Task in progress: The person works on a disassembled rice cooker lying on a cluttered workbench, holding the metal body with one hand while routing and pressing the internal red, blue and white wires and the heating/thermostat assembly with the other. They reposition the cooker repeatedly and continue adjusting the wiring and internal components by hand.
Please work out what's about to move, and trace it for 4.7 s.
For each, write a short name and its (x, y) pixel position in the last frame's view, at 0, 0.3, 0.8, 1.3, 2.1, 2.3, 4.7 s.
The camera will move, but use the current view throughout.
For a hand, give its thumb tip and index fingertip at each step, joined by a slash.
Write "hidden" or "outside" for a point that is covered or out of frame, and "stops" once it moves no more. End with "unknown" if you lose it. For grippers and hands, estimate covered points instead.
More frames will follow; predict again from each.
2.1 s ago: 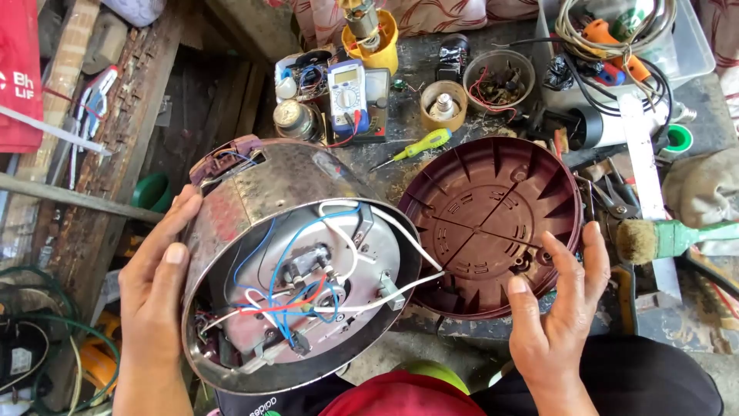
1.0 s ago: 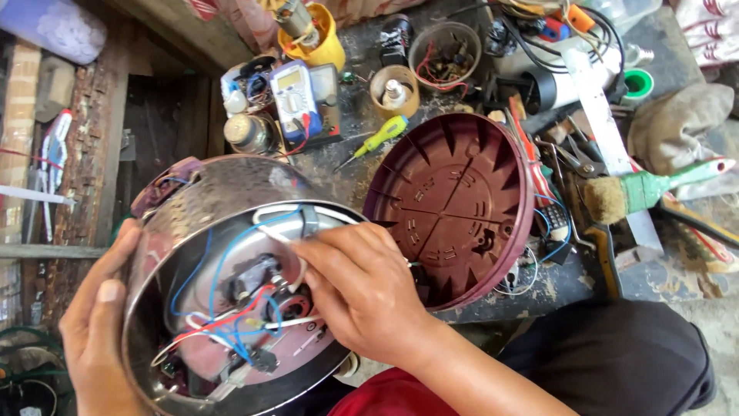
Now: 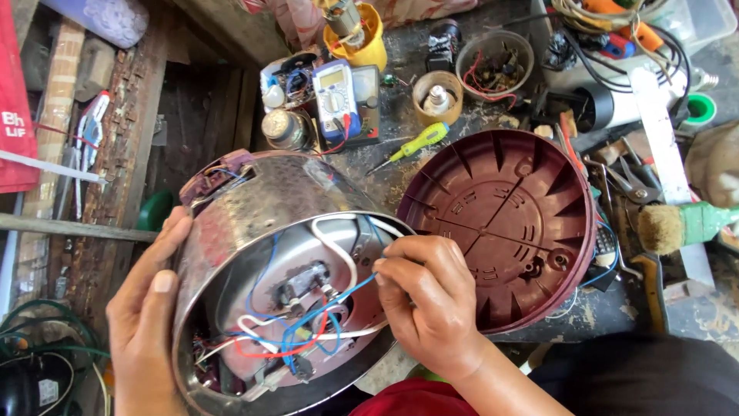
steel rice cooker body with wiring: (289, 284) (289, 273) (299, 271) (301, 273) (298, 268) (306, 266) (286, 287)
maroon plastic base cover: (494, 229) (494, 229) (494, 229) (494, 229) (494, 229) (494, 229) (468, 191)
left hand: (168, 274)/(185, 227) (175, 273)/(189, 224) (185, 274)/(195, 223) (182, 273)/(192, 226) (191, 263)/(203, 217) (202, 254)/(209, 209) (146, 314)/(159, 259)
right hand: (383, 275)/(380, 266) (385, 273)/(379, 269) (398, 270)/(393, 269) (399, 264)/(397, 258) (395, 264)/(388, 254) (406, 260)/(399, 248) (465, 250)/(440, 221)

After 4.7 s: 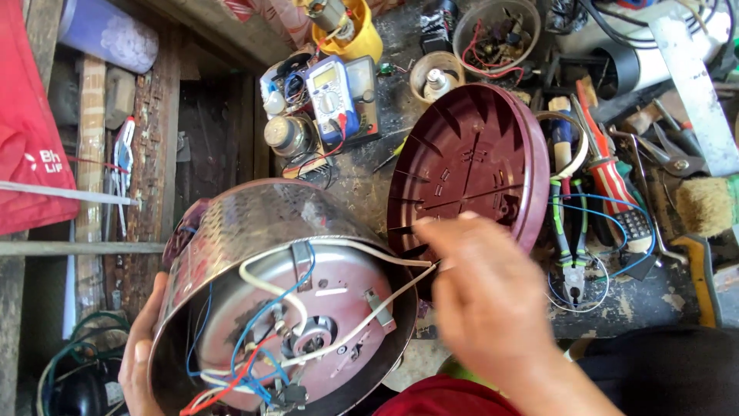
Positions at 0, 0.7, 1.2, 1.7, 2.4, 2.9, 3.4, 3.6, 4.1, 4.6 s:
steel rice cooker body with wiring: (283, 303) (274, 321) (282, 327) (288, 332) (267, 336) (284, 320) (270, 337) (266, 338) (273, 324) (271, 322)
maroon plastic base cover: (466, 185) (453, 194) (376, 217) (380, 210) (393, 197) (400, 202) stops
left hand: (140, 346)/(159, 286) (128, 375)/(147, 316) unknown
right hand: (452, 258)/(420, 230) (441, 251)/(518, 158) (372, 286)/(404, 213) (384, 270)/(406, 205) (343, 283)/(346, 274) (352, 275)/(354, 267) (330, 273)/(320, 248) (322, 286)/(301, 256) (306, 301)/(299, 262) (314, 278)/(308, 247)

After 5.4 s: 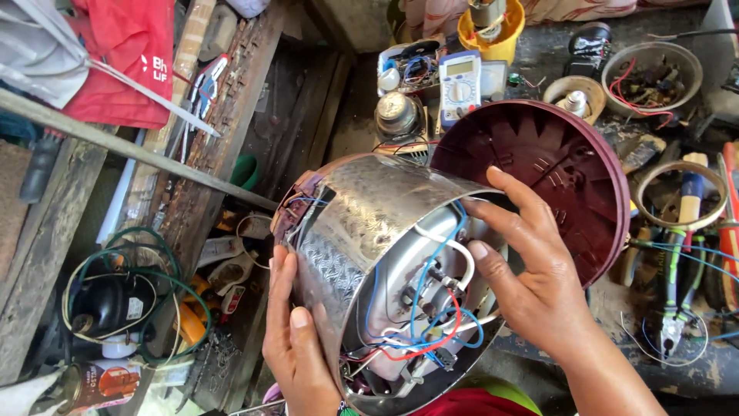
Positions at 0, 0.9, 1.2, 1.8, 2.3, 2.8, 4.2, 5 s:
left hand: (298, 306)/(290, 259) (293, 311)/(289, 261) (295, 311)/(288, 262) (297, 309)/(290, 261) (294, 312)/(289, 263) (286, 315)/(283, 266) (293, 314)/(287, 264) (296, 319)/(291, 268)

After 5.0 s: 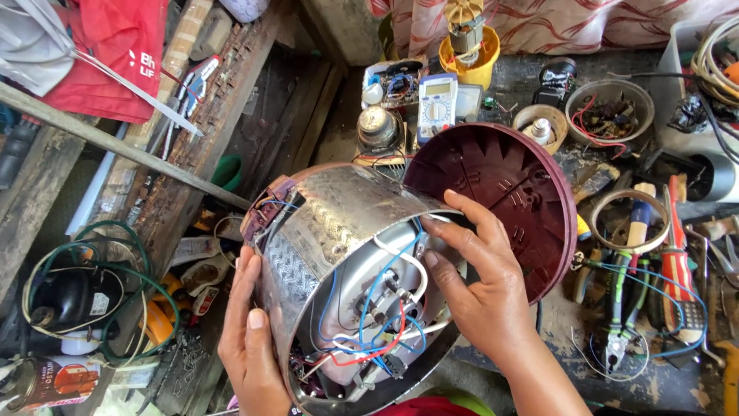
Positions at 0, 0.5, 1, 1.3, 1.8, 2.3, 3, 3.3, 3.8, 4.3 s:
steel rice cooker body with wiring: (358, 287) (362, 292) (368, 296) (367, 302) (365, 305) (363, 313) (345, 312) (343, 306) (347, 306) (371, 297)
left hand: (255, 309)/(256, 262) (257, 315)/(258, 265) (260, 315)/(251, 268) (330, 332)/(334, 304) (344, 304)/(340, 276) (347, 323)/(330, 350) (315, 353)/(309, 350) (309, 354)/(306, 348) (321, 354)/(326, 311) (334, 329)/(352, 284)
right hand: (432, 253)/(426, 224) (430, 267)/(427, 226) (431, 266)/(429, 226) (431, 270)/(431, 228) (429, 269)/(432, 230) (428, 272)/(430, 233) (425, 272)/(429, 234) (421, 273)/(429, 233) (424, 274)/(429, 233) (433, 272)/(436, 234)

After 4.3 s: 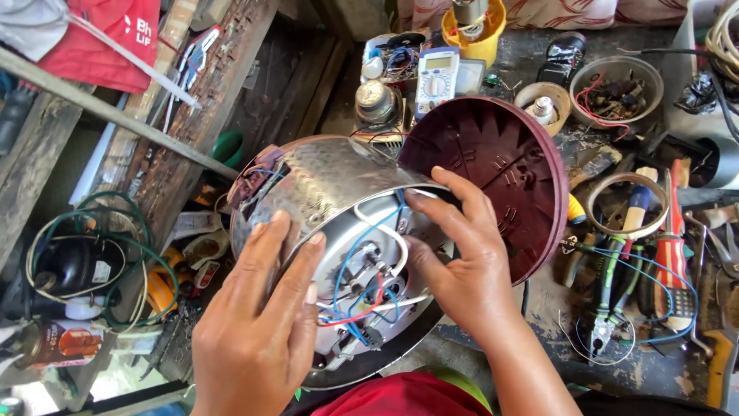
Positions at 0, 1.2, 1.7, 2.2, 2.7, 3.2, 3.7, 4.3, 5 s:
steel rice cooker body with wiring: (342, 259) (335, 256) (325, 260) (311, 262) (313, 262) (326, 257) (334, 258) (333, 264) (333, 265)
left hand: (301, 287)/(319, 242) (317, 313)/(331, 296) (319, 305)/(318, 309) (310, 310)/(308, 320) (309, 309)/(308, 315) (312, 305)/(318, 305) (308, 311)/(318, 292) (266, 317)/(290, 291) (282, 309)/(282, 298)
right hand: (409, 239)/(412, 200) (405, 234)/(411, 197) (400, 235)/(406, 194) (395, 236)/(401, 196) (393, 237)/(402, 198) (402, 235)/(407, 198) stops

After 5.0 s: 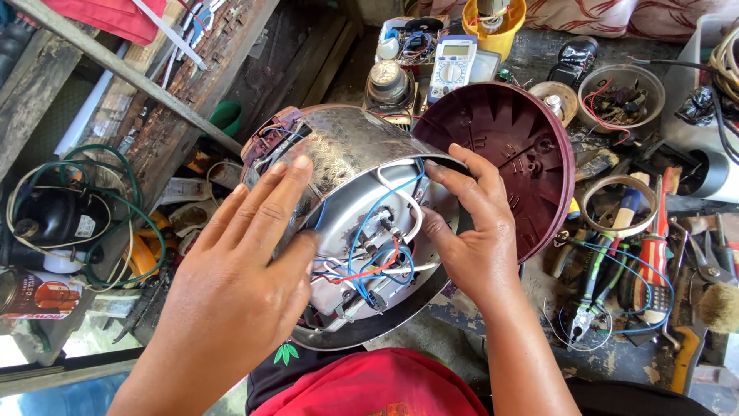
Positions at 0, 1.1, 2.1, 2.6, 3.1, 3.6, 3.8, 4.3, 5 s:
left hand: (305, 261)/(305, 250) (321, 256)/(322, 217) (325, 255)/(325, 217) (324, 263)/(327, 222) (316, 264)/(325, 225) (323, 302)/(333, 246) (359, 331)/(354, 271) (378, 352)/(298, 262) (353, 235)/(326, 187)

